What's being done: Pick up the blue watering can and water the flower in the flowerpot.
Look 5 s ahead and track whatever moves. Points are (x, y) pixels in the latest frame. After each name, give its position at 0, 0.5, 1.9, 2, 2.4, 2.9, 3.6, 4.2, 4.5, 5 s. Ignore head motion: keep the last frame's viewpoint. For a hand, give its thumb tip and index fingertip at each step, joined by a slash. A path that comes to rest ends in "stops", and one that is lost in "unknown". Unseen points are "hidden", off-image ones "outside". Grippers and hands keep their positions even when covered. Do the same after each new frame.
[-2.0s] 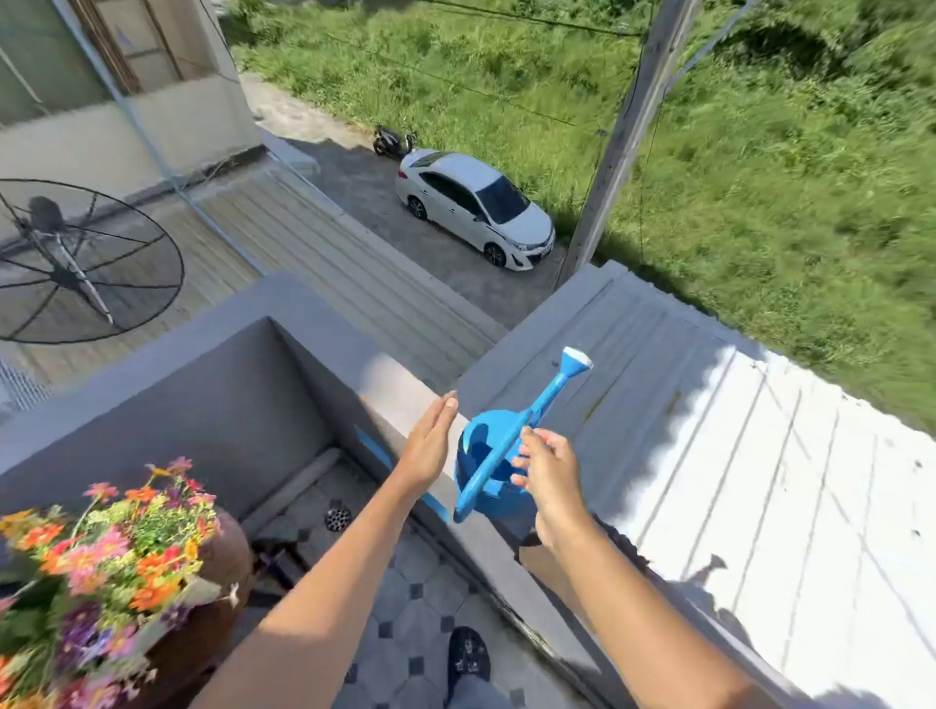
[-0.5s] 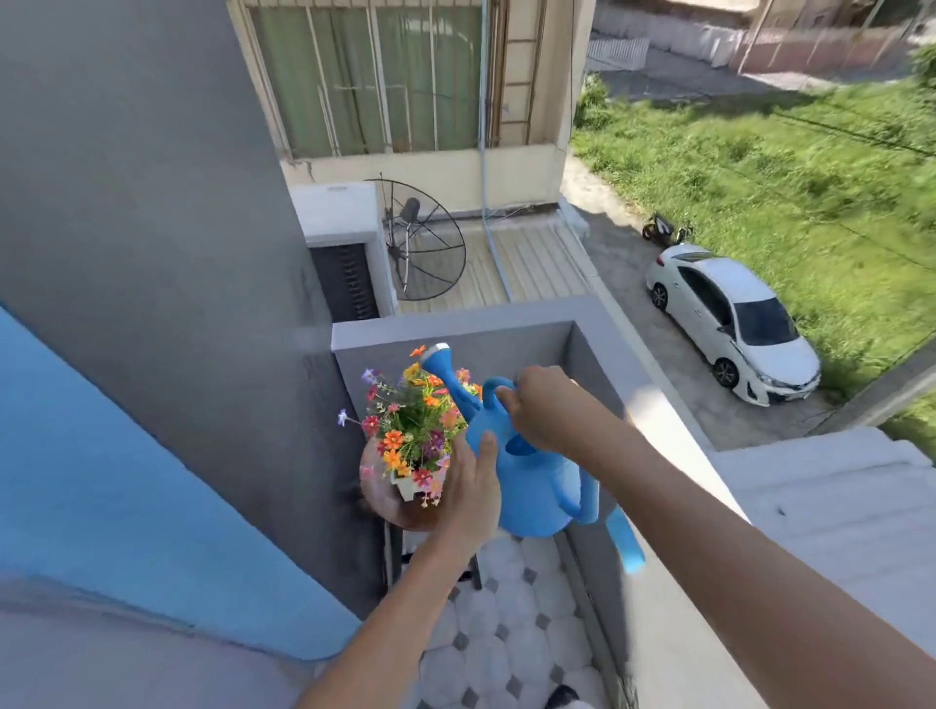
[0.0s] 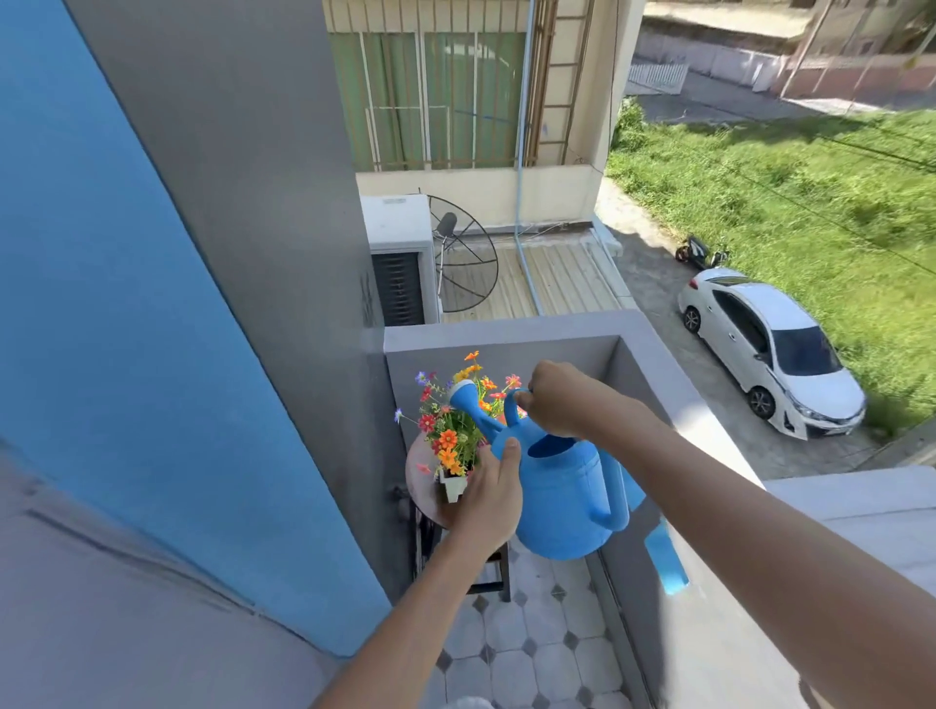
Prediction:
blue watering can: (559, 485) (583, 482) (564, 485) (563, 493) (593, 540) (677, 568) (692, 541) (629, 540) (602, 532) (606, 501)
left hand: (514, 435)/(515, 451) (542, 432)/(539, 451) (521, 436)/(520, 455) (519, 445)/(515, 462) (540, 483)/(531, 497) (623, 500)/(601, 506) (644, 470)/(631, 494) (577, 472)/(568, 504) (554, 465)/(546, 491) (563, 438)/(555, 465)
right hand: (519, 388)/(543, 405) (546, 385)/(567, 403) (525, 387)/(549, 408) (519, 395)/(543, 414) (539, 428)/(572, 447) (629, 455)/(640, 463) (656, 436)/(676, 437) (588, 430)/(606, 439) (558, 419)/(588, 438) (576, 399)/(589, 413)

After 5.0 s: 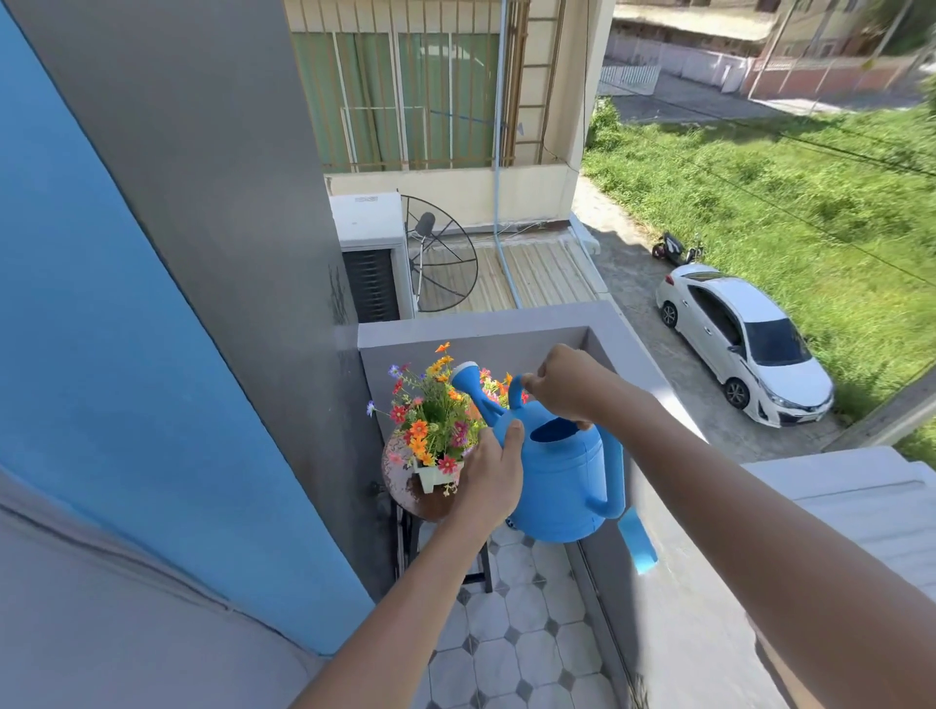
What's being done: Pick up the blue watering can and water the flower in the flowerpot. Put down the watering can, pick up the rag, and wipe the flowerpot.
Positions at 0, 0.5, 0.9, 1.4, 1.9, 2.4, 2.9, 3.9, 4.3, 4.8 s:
blue watering can: (559, 474) (557, 458) (533, 442) (532, 452) (563, 475) (616, 468) (733, 471) (755, 492) stops
brown rag: (778, 672) (778, 672) (778, 672) (778, 672) (778, 672) (778, 672) (778, 672) (778, 672) (796, 664) (784, 674)
left hand: (519, 417)/(515, 445) (516, 405)/(512, 428) (490, 388)/(491, 417) (491, 398)/(485, 430) (539, 426)/(527, 439) (611, 428)/(607, 430) (737, 428)/(742, 439) (813, 428)/(809, 423) (859, 584)/(850, 577) (827, 644)/(802, 634)
right hand: (531, 380)/(545, 394) (531, 362)/(539, 374) (502, 353)/(520, 362) (495, 358)/(517, 373) (556, 391)/(576, 421) (648, 412)/(632, 428) (770, 428)/(753, 430) (843, 496)/(838, 493) (878, 649)/(864, 626) (851, 682)/(847, 657)

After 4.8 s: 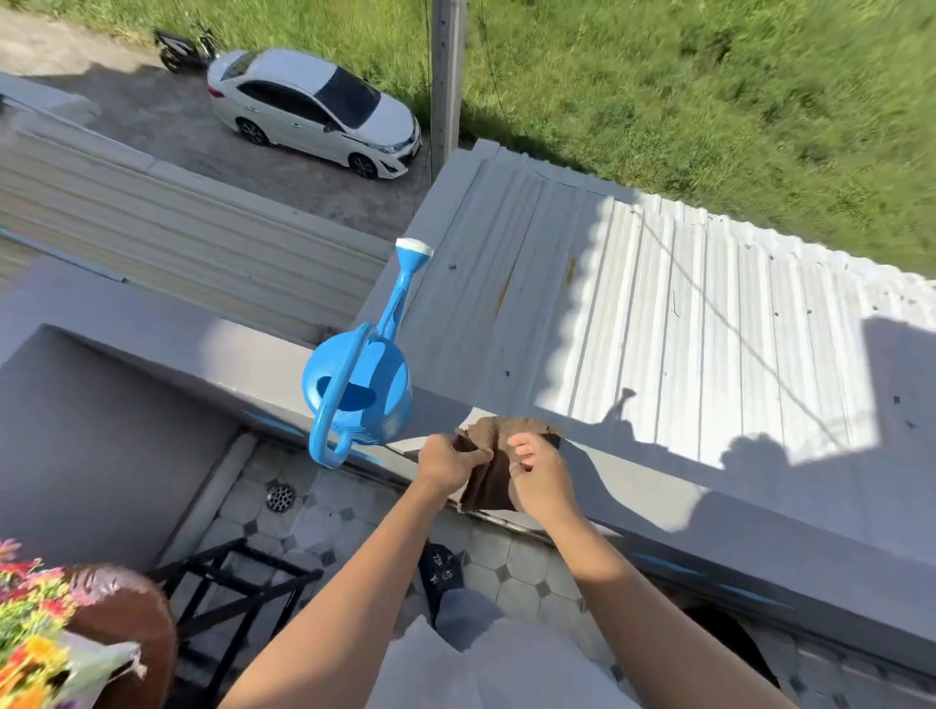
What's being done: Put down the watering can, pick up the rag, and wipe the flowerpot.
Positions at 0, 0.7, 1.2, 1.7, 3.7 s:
white flowerpot with colorful flowers: (37, 643) (37, 643) (37, 643) (37, 643) outside
brown rag: (497, 460) (410, 471) (168, 636) (159, 664) outside
left hand: (494, 455)/(479, 459) (387, 473)/(402, 457) (89, 694)/(94, 665) outside outside
right hand: (522, 465)/(510, 446) (419, 502)/(428, 441) (135, 684)/(155, 689) outside outside

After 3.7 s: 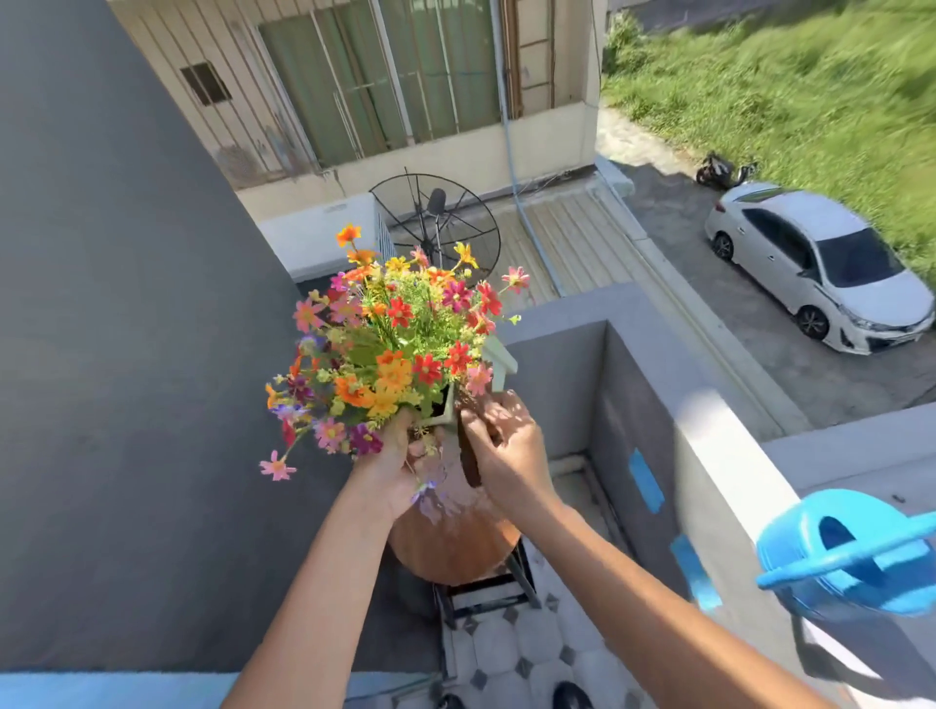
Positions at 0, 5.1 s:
white flowerpot with colorful flowers: (398, 358) (436, 332)
brown rag: (474, 436) (563, 379)
left hand: (414, 413)/(429, 419) (397, 394)/(385, 404)
right hand: (459, 423)/(461, 411) (540, 339)/(553, 342)

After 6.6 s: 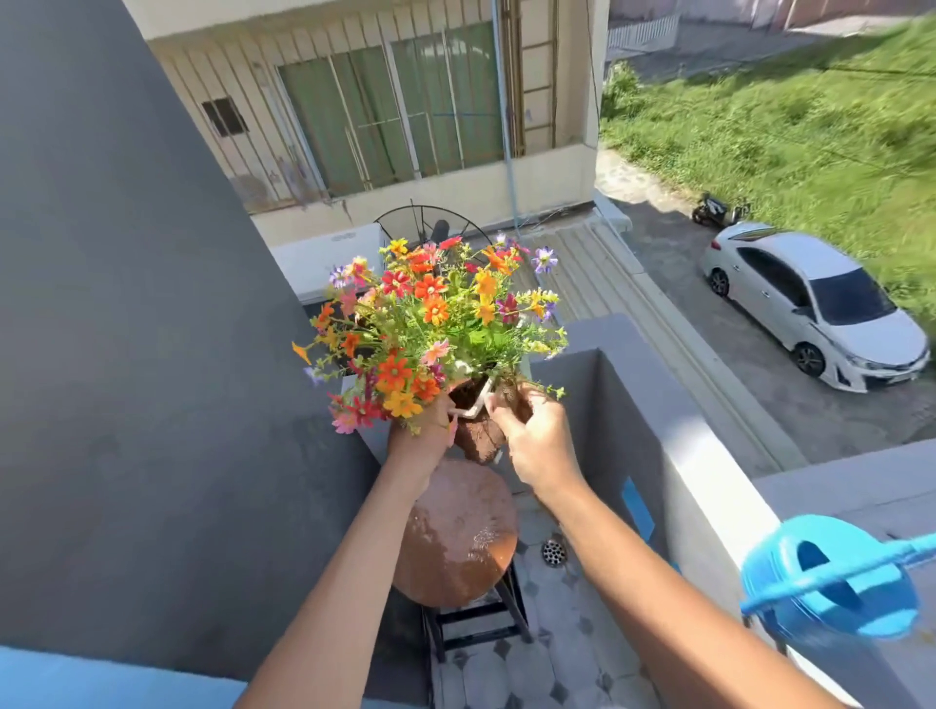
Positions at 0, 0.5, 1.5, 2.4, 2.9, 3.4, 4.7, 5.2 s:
white flowerpot with colorful flowers: (431, 348) (435, 360) (413, 343) (402, 353) (415, 349) (409, 344) (465, 365) (470, 363)
brown rag: (487, 427) (520, 407) (510, 410) (481, 448) hidden hidden (569, 418) (552, 430)
left hand: (445, 395)/(456, 426) (452, 421)/(459, 438) (437, 411)/(442, 422) (437, 421)/(450, 432) (442, 416)/(450, 432) (441, 412)/(450, 422) (409, 409)/(420, 418) (416, 399)/(418, 413)
right hand: (489, 395)/(492, 401) (549, 381)/(543, 383) (511, 418)/(508, 393) (490, 418)/(481, 413) unknown

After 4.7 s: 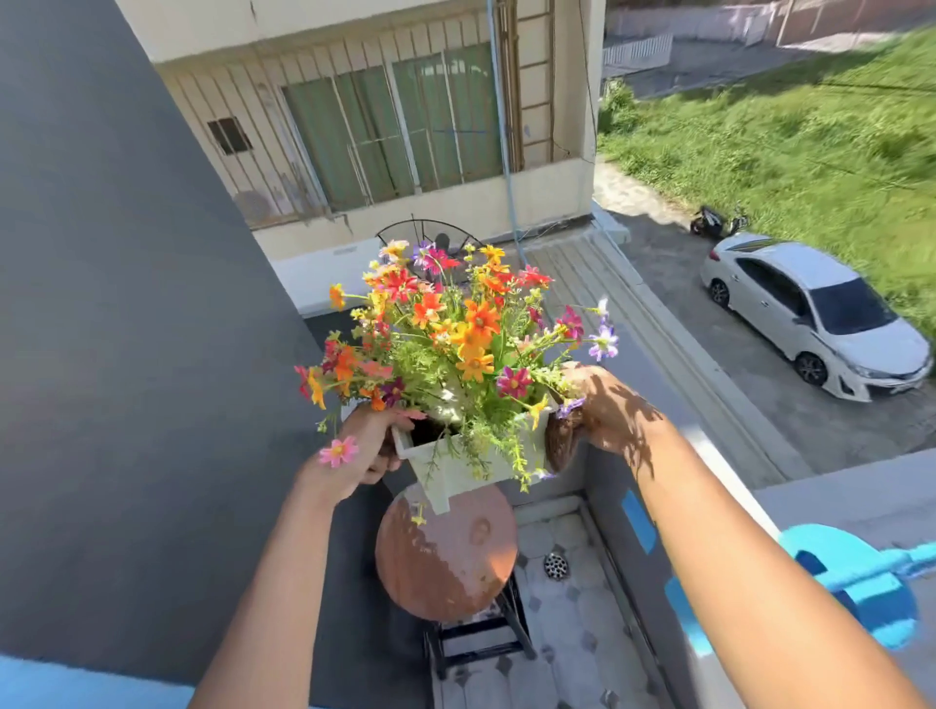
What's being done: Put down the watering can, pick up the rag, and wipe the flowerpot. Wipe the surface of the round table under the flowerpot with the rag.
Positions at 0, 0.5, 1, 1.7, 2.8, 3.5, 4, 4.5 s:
white flowerpot with colorful flowers: (461, 377) (466, 375) (503, 356) (449, 366) (432, 374) (399, 379) (363, 383) (352, 373)
brown rag: (563, 428) (547, 441) (532, 453) (532, 403) (540, 390) (515, 459) (469, 504) (383, 565)
left hand: (406, 421)/(417, 429) (413, 410)/(415, 425) (445, 449)/(456, 475) (457, 451)/(476, 456) (417, 454)/(436, 466) (364, 455)/(383, 469) (371, 448)/(377, 450) (363, 426)/(371, 427)

